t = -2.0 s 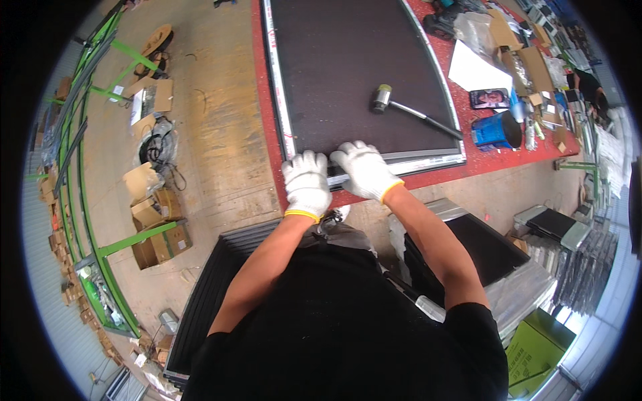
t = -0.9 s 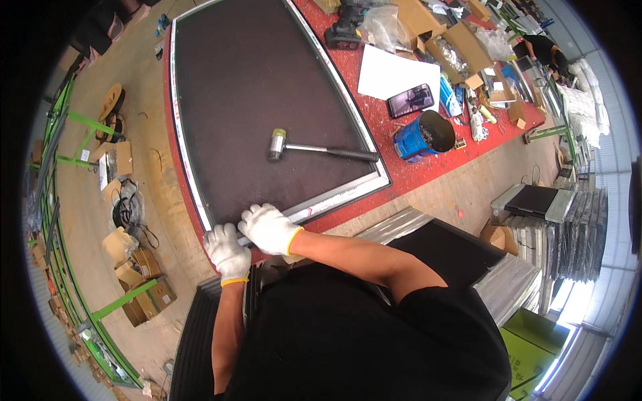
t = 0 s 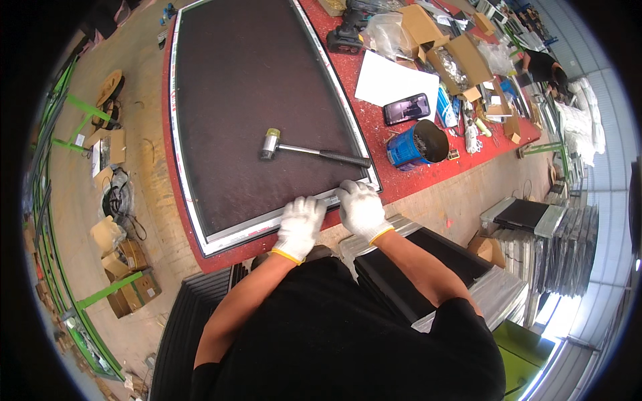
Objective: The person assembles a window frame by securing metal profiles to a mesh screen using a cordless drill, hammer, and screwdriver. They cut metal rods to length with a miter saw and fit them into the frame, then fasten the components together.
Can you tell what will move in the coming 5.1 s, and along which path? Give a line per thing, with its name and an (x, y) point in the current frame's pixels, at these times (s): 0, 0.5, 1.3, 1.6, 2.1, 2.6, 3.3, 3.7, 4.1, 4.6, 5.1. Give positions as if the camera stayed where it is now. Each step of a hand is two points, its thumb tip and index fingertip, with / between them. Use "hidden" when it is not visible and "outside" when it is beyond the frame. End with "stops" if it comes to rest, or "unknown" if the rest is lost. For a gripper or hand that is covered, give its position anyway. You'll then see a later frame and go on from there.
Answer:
mallet with yellow tip: (306, 151) (308, 162) (359, 213) (324, 216) (302, 229) (279, 234) (288, 235) (288, 239) (307, 213) (313, 149) (354, 162)
left hand: (315, 217)/(318, 205) (323, 215)/(323, 207) (323, 214)/(325, 206) (251, 238)/(253, 231) (217, 253)/(202, 236) (211, 254)/(195, 239) (211, 250)/(200, 239) (221, 245)/(211, 246) (230, 245)/(230, 245) (191, 250)/(193, 249) (137, 216)/(141, 216)
right hand: (345, 201)/(338, 192) (316, 172)/(323, 170) (354, 222)/(361, 227) (324, 227)/(330, 232) (301, 240)/(312, 242) (272, 247)/(286, 248) (276, 252)/(288, 255) (278, 255)/(288, 254) (295, 234)/(295, 225) (303, 163)/(306, 151) (180, 158)/(186, 150)

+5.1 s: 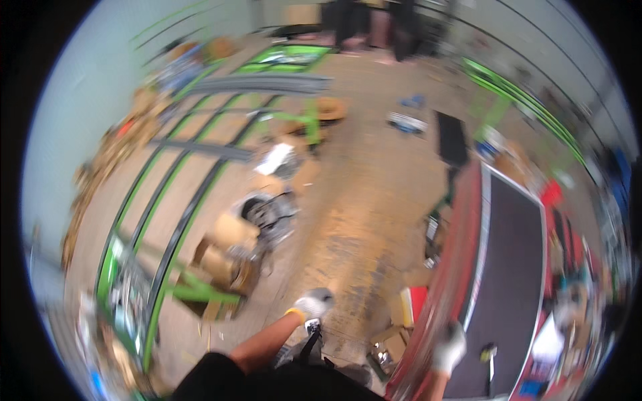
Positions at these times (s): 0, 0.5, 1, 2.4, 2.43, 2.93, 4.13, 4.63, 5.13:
long gray strip: hidden hidden hidden (236, 101) (236, 99) (278, 92) (453, 182) (508, 265) (521, 280)
long dark glossy strip: hidden hidden hidden (231, 128) (231, 126) (291, 112) (436, 188) (487, 255) (498, 276)
left hand: (330, 302)/(328, 300) (284, 275)/(282, 278) (300, 216)/(298, 224) (265, 130)/(260, 138) (262, 127)/(255, 133) (243, 137)/(237, 141) (398, 211)/(399, 212) (452, 273)/(451, 272) (498, 273)/(490, 273)
right hand: (445, 327)/(450, 323) (338, 199)/(338, 192) (309, 109)/(309, 109) (302, 128)/(306, 131) (304, 128)/(308, 131) (334, 150)/(340, 154) (425, 269)/(427, 279) (477, 336)/(476, 343) (490, 352)/(490, 356)

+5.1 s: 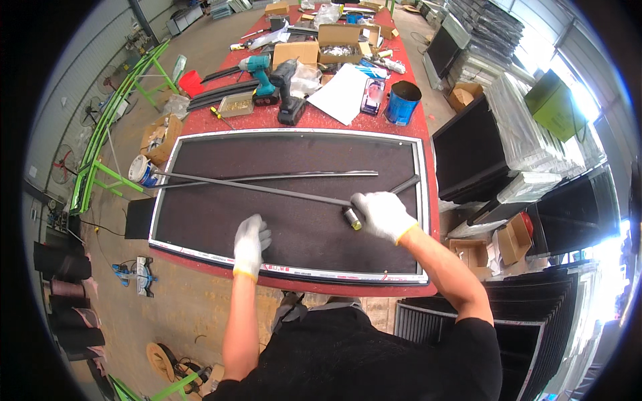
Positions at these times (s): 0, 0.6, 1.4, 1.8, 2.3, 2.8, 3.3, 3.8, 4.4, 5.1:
long gray strip: (259, 188) (220, 148) (275, 258) (272, 263) (231, 265) (236, 260) (235, 262) (247, 266) (298, 273) (300, 268)
left hand: (256, 218)/(260, 220) (221, 157)/(226, 163) (214, 246)/(203, 243) (219, 256)/(206, 255) (206, 254)/(200, 250) (167, 233)/(159, 257) (169, 239)/(164, 257) (171, 244)/(164, 250) (167, 240)/(155, 247) (167, 236)/(153, 244)
right hand: (355, 211)/(361, 207) (249, 265)/(255, 251) (276, 263)/(285, 256) (275, 270)/(285, 260) (233, 267)/(238, 266) (244, 262)/(255, 257) (246, 264)/(259, 259) (245, 259)/(250, 255) (384, 273)/(395, 271) (415, 270)/(429, 284)

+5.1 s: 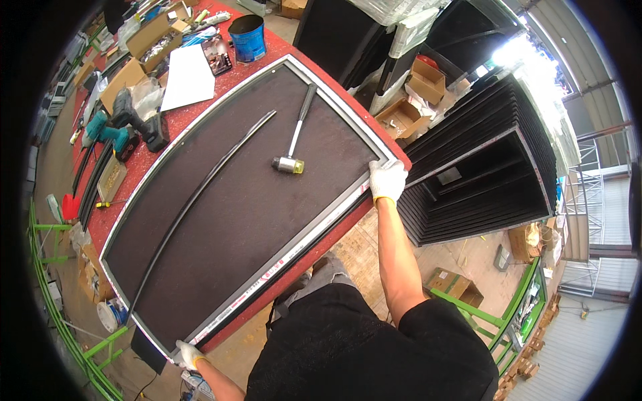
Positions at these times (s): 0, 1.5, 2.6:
mallet with yellow tip: (298, 129) (332, 152) (385, 193)
long gray strip: (284, 249) (270, 258) (274, 253)
left hand: (175, 339)/(176, 357) (353, 202)/(350, 198) (332, 216)/(329, 211)
right hand: (374, 162)/(395, 164) (336, 157)/(342, 154) (380, 206)/(384, 207)

